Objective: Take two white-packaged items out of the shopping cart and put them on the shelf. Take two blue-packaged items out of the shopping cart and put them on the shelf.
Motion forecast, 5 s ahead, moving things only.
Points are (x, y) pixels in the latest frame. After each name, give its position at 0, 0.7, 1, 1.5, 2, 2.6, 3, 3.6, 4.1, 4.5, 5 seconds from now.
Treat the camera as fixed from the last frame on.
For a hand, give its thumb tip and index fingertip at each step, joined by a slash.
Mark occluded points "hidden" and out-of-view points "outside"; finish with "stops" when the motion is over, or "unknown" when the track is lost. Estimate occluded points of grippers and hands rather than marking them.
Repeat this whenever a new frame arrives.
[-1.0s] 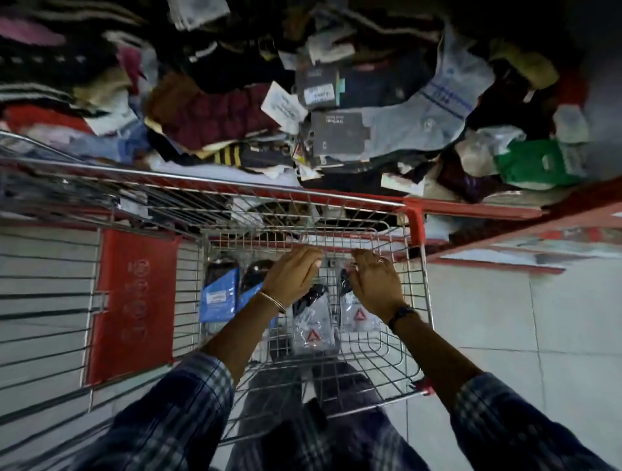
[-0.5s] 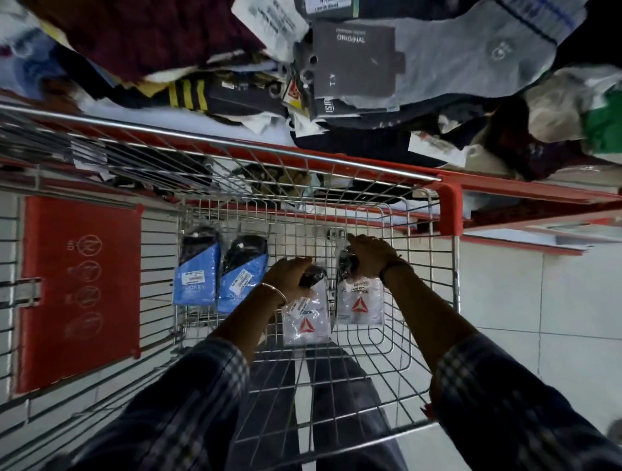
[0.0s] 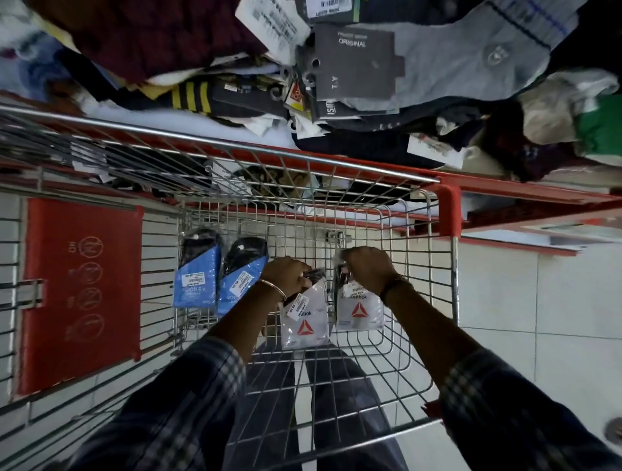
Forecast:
white Reebok sock pack: (305, 310) (284, 262) (312, 177) hidden hidden hidden hidden hidden hidden hidden hidden
white Reebok sock pack: (359, 294) (390, 259) (517, 183) hidden hidden hidden hidden hidden hidden hidden hidden
blue Jockey sock pack: (197, 271) (197, 271) (197, 271) (197, 271) (197, 271) (197, 271) (197, 271) (197, 271) (198, 273) (210, 276) (207, 290)
blue Jockey sock pack: (242, 276) (242, 276) (242, 276) (242, 276) (242, 276) (242, 276) (242, 276) (242, 276) (242, 277) (255, 283) (251, 292)
left hand: (308, 277)/(307, 273) (278, 225)/(306, 178) (264, 183)/(343, 79) unknown
right hand: (344, 263)/(342, 255) (411, 269)/(382, 225) (598, 176)/(603, 60) unknown

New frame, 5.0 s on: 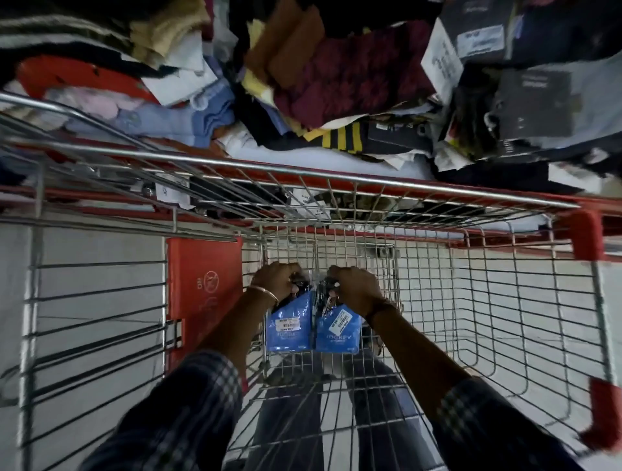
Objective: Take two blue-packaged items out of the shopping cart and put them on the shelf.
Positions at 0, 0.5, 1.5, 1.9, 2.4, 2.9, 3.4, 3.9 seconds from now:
blue Jockey sock pack: (291, 316) (313, 313) hidden hidden hidden hidden hidden hidden
blue Jockey sock pack: (338, 317) (390, 310) hidden hidden hidden hidden hidden hidden
left hand: (295, 289)/(300, 272) (301, 306)/(316, 268) unknown
right hand: (333, 284)/(332, 276) (398, 270)/(378, 248) unknown

